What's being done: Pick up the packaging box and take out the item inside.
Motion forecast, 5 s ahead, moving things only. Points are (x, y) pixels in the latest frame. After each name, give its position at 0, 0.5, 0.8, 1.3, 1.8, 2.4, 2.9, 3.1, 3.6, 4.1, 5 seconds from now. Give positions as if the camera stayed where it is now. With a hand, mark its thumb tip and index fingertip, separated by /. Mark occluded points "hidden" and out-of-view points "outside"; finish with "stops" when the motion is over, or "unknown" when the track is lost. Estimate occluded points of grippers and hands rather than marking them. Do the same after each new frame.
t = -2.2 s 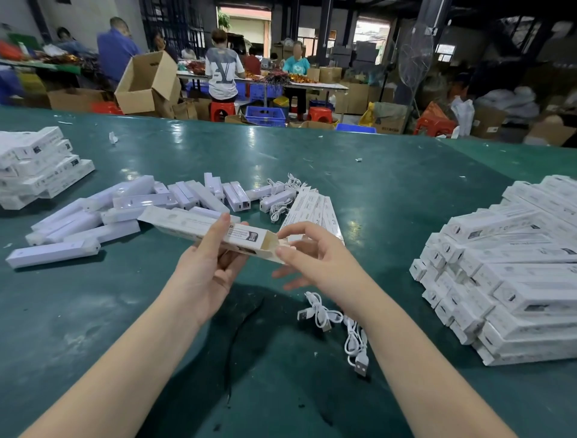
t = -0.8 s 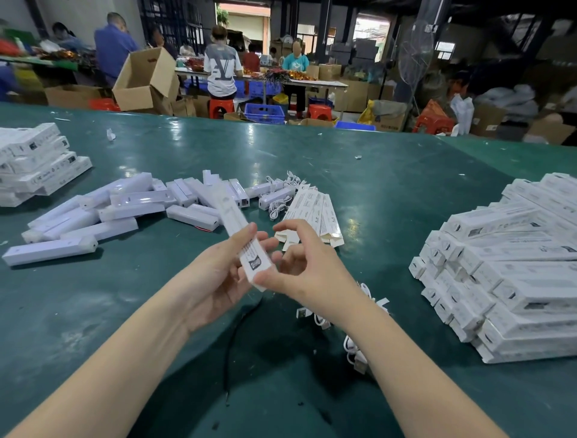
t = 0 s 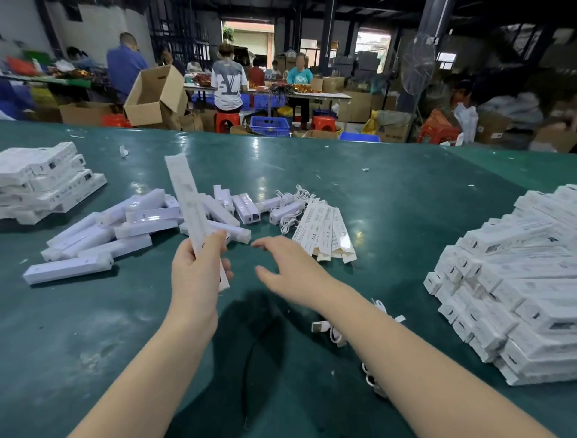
white printed packaging box: (197, 221) (190, 186) (218, 204) (265, 249) (259, 249) (265, 272) (274, 268) (277, 269) (247, 249) (264, 272) (266, 273)
white LED light bar: (225, 232) (226, 231) (264, 219) (360, 206) (345, 230) (349, 260) (331, 254) hidden hidden hidden hidden
coiled white USB cable: (331, 331) (331, 331) (331, 331) (331, 331) (331, 331) (331, 331) (331, 331) (331, 331) (331, 324) (301, 282) (307, 294)
left hand: (221, 231)/(219, 241) (216, 223)/(214, 229) (239, 238)/(227, 231) (264, 264)/(249, 258) (263, 261)/(244, 260) (273, 280)/(264, 270) (286, 279)/(272, 274) (285, 278)/(270, 274) (264, 249)/(258, 256) (296, 270)/(299, 276) (302, 279)/(293, 283)
right hand: (255, 265)/(252, 242) (238, 237)/(237, 231) (286, 208)/(276, 210) (389, 206)/(382, 199) (374, 227)/(366, 221) (380, 234)/(367, 241) (351, 238)/(350, 236) (321, 255)/(309, 262) (312, 333)/(306, 321) (309, 276)/(312, 271) (311, 271)/(302, 268)

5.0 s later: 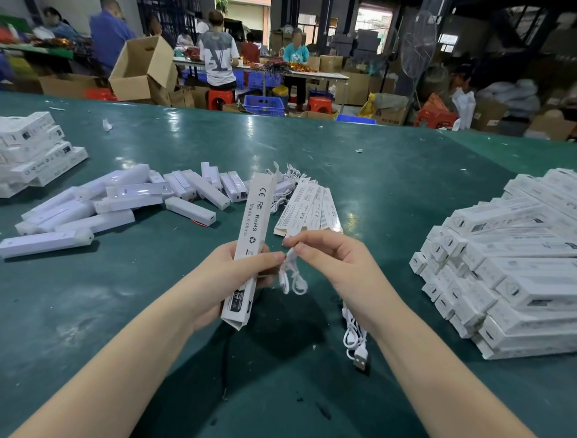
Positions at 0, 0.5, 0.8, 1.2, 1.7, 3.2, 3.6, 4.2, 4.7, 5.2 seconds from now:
white printed packaging box: (250, 248) (251, 248) (246, 244) (243, 242) (244, 236) (253, 251) (250, 245) (278, 253) (293, 252) (286, 250)
coiled white USB cable: (291, 270) (288, 268) (280, 259) (273, 253) (281, 260) (282, 277) (311, 234) (359, 189) (354, 202) (342, 222)
left hand: (287, 255)/(277, 259) (281, 250)/(295, 256) (283, 247)/(285, 252) (276, 250)/(280, 239) (287, 251)/(264, 247) (283, 282)/(284, 270) (285, 254)/(277, 252) (307, 275)/(280, 284) (302, 273)/(283, 271) (272, 262)/(265, 261)
right hand: (296, 247)/(286, 243) (297, 242)/(293, 235) (300, 241)/(291, 237) (301, 241)/(295, 236) (293, 244)/(288, 240) (280, 308)/(269, 257) (306, 244)/(311, 226) (358, 194)/(367, 174) (356, 209)/(352, 194) (347, 231)/(352, 221)

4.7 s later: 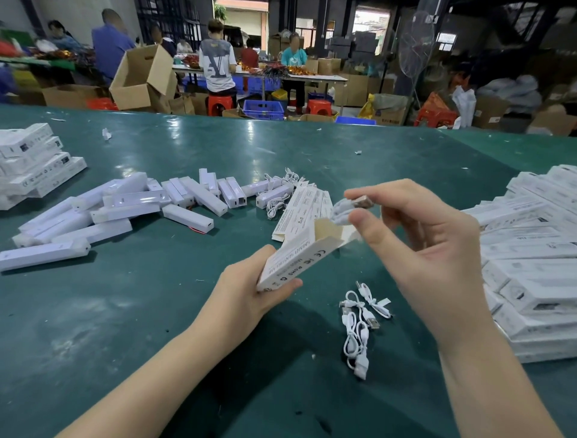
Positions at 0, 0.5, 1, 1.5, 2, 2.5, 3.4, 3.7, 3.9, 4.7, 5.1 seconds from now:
white printed packaging box: (288, 260) (281, 258) (267, 248) (255, 257) (246, 256) (250, 252) (250, 248) (249, 247) (251, 248) (258, 250) (320, 229)
coiled white USB cable: (348, 209) (336, 229) (288, 259) (240, 289) stops
left hand: (298, 281)/(278, 279) (268, 270)/(260, 270) (282, 259)/(269, 248) (267, 264)/(260, 250) (247, 262)/(241, 253) (244, 265)/(235, 267) (241, 256)/(232, 253) (239, 256)/(230, 249) (241, 258)/(231, 256) (245, 260)/(235, 257) (288, 270)/(291, 224)
right hand: (348, 217)/(343, 201) (340, 239)/(345, 229) (334, 228)/(309, 230) (305, 263)/(280, 257) (306, 264)/(274, 259) (302, 249)/(294, 225) (300, 232)/(303, 212) (300, 231)/(296, 212) (305, 229)/(297, 212) (298, 240)/(295, 204) (266, 258)/(270, 238)

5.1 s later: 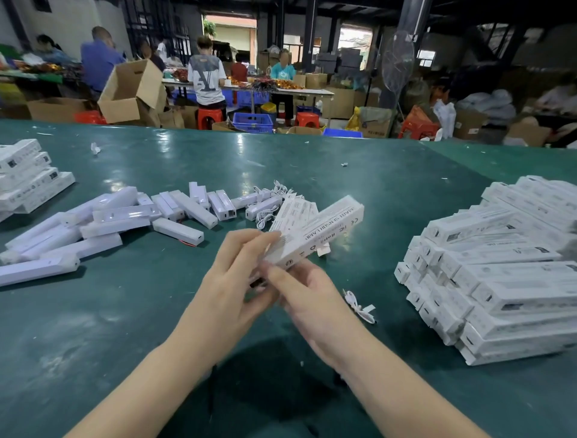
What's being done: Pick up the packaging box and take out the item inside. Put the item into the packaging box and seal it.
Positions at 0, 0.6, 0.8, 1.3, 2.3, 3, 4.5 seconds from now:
white printed packaging box: (305, 239) (475, 240) (479, 232) stops
white printed packaging box: hidden (318, 230) (318, 230) (318, 230) (319, 218) (184, 238) (198, 245)
left hand: (276, 279)/(279, 235) (270, 283)/(284, 244) (249, 269)/(265, 239) (245, 287)/(240, 273) (245, 272)/(244, 280) (192, 216)/(215, 220) (214, 223)/(228, 228)
right hand: (255, 268)/(259, 249) (404, 224)/(422, 225) (435, 224)/(420, 217) (350, 227)/(344, 233) (339, 223)/(332, 223) (244, 276)/(248, 259) (238, 280)/(254, 286)

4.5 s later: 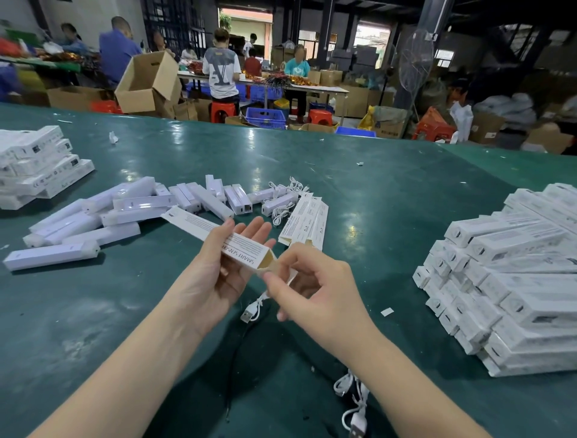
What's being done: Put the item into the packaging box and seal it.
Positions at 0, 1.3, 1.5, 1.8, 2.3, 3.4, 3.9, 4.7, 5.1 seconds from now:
white printed packaging box: (222, 238) (223, 240) (225, 241) (227, 244) (230, 243) (195, 225) (236, 225) (252, 256) (258, 253)
white LED light bar: (210, 200) (210, 200) (210, 200) (210, 200) (210, 200) (243, 197) (320, 196) (325, 231) hidden
left hand: (238, 217)/(250, 224) (237, 220)/(257, 224) (237, 221)/(253, 223) (239, 222)/(253, 227) (245, 222)/(258, 231) (211, 229)/(199, 229) (225, 250)/(218, 246) (240, 269)/(239, 260) (252, 268)/(246, 258)
right hand: (263, 276)/(279, 283) (271, 255)/(273, 256) (272, 258)/(267, 253) (273, 260)/(265, 254) (259, 268)/(269, 247) (255, 205)/(246, 202) (355, 200)/(341, 191) (354, 221)/(339, 222) (296, 241)/(291, 252)

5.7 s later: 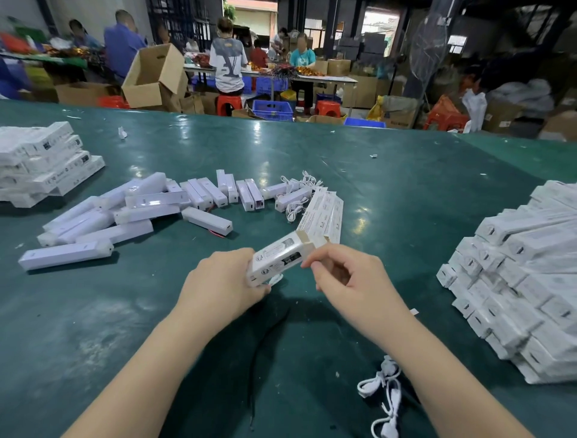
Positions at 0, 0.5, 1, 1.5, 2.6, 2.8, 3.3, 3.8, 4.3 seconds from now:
coiled white USB cable: (275, 280) (292, 242) (308, 249) (298, 284) (337, 237) hidden hidden hidden hidden
white printed packaging box: (272, 259) (250, 250) (255, 249) (261, 260) (290, 253) (292, 257) (289, 258) (286, 253) (279, 247)
left hand: (269, 279)/(253, 270) (295, 247)/(282, 249) (299, 250)/(294, 254) (304, 282)/(292, 279) (296, 267)/(269, 266) (298, 267)/(269, 265) (291, 267)/(260, 266) (294, 262)/(262, 263) (286, 259)/(258, 262)
right hand: (313, 268)/(302, 274) (276, 279)/(293, 220) (304, 261)/(307, 212) (291, 306)/(275, 253) (332, 244)/(337, 231) (330, 245)/(336, 240) (331, 234)/(330, 250) (329, 246)/(319, 239) (311, 248)/(304, 227)

